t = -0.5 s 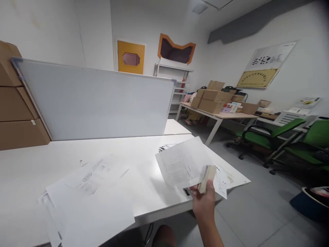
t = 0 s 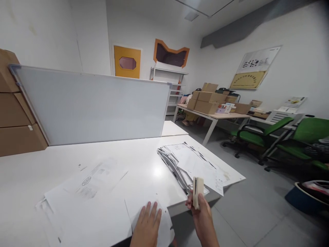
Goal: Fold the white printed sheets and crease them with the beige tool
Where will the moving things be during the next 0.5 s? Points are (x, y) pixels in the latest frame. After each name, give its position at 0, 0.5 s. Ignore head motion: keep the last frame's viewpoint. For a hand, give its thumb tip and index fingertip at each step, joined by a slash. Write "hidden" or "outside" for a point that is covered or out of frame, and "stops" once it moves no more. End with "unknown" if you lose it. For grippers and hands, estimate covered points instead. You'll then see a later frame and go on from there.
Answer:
beige stapler: (198, 192) (179, 234)
white sheet with faint printed table: (149, 218) (156, 203)
left hand: (149, 233)/(162, 212) (164, 204)/(163, 189)
right hand: (198, 193)/(190, 191) (174, 246)/(169, 225)

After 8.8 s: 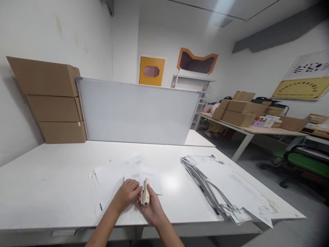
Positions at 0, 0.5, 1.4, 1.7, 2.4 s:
beige stapler: (145, 192) (150, 191) (215, 181) (212, 180) (208, 180)
white sheet with oval logo: (143, 183) (150, 176) (231, 171) (225, 176) (225, 176)
left hand: (138, 189)/(142, 189) (135, 186)/(142, 184) (129, 181)/(138, 175) (130, 182)/(135, 185) (130, 181)/(133, 186)
right hand: (147, 183)/(141, 189) (149, 183)/(146, 188) (215, 175)/(214, 177) (216, 176)/(215, 176) (215, 175)/(212, 175)

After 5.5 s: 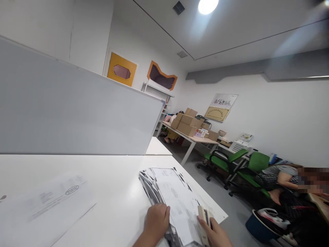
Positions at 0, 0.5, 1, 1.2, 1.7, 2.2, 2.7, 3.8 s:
beige stapler: (205, 224) (201, 206) (200, 197) (218, 220) outside (197, 240) outside outside
left hand: (166, 207)/(167, 217) (168, 207)/(164, 190) (167, 204)/(162, 188) (174, 213)/(174, 200) (180, 221)/(180, 203) (179, 221)/(180, 201) (178, 222)/(182, 209) (180, 222)/(180, 209)
right hand: (199, 215)/(208, 227) (198, 196)/(201, 203) (200, 189)/(198, 193) (212, 210)/(213, 217) (204, 240)/(196, 238) (198, 234)/(190, 233) outside/(199, 240) (201, 245)/outside

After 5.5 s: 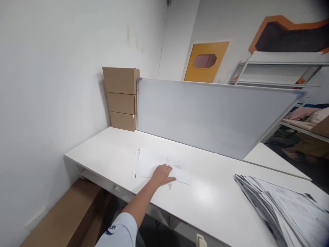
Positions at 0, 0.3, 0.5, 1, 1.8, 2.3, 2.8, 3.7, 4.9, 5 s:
beige stapler: hidden hidden hidden (213, 223) (204, 198) (204, 196) (202, 197) (212, 197) (220, 205) (219, 204)
white sheet with oval logo and text: (164, 165) (163, 170) (163, 167) (166, 167) (201, 167) (200, 166) (203, 166) (215, 165) (211, 177) (214, 176)
left hand: (176, 179)/(172, 169) (179, 182)/(173, 165) (177, 177)/(173, 170) (172, 174)/(170, 176) (190, 178)/(197, 177) (190, 180)/(199, 180) (193, 181)/(200, 182) (198, 188)/(208, 189) (181, 165)/(180, 160) (186, 170)/(185, 164)

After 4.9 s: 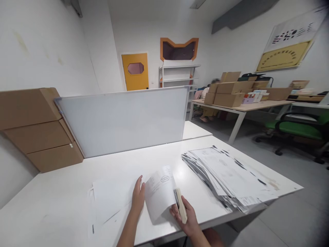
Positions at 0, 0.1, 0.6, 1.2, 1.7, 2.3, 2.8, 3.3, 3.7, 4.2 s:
beige stapler: (180, 205) (180, 204) (179, 207) (175, 204) (175, 203) (176, 203) (174, 201) (176, 204) (177, 207) (176, 209)
white sheet with oval logo and text: (160, 192) (162, 190) (155, 194) (156, 184) (157, 183) (158, 182) (162, 183) (164, 187) (167, 191) (165, 190)
left hand: (143, 182)/(142, 176) (149, 185)/(147, 177) (136, 182)/(139, 175) (140, 182)/(144, 182) (140, 182)/(142, 180) (144, 184)/(144, 183) (148, 187)/(147, 184) (147, 182)/(150, 182) (153, 188)/(155, 188) (152, 187)/(155, 188)
right hand: (180, 194)/(175, 202) (179, 195)/(175, 203) (178, 196)/(174, 205) (173, 195)/(169, 204) (174, 193)/(171, 204) (174, 194)/(171, 202) (172, 194)/(173, 198) (174, 195)/(174, 201) (175, 195)/(173, 212) (173, 199)/(170, 214)

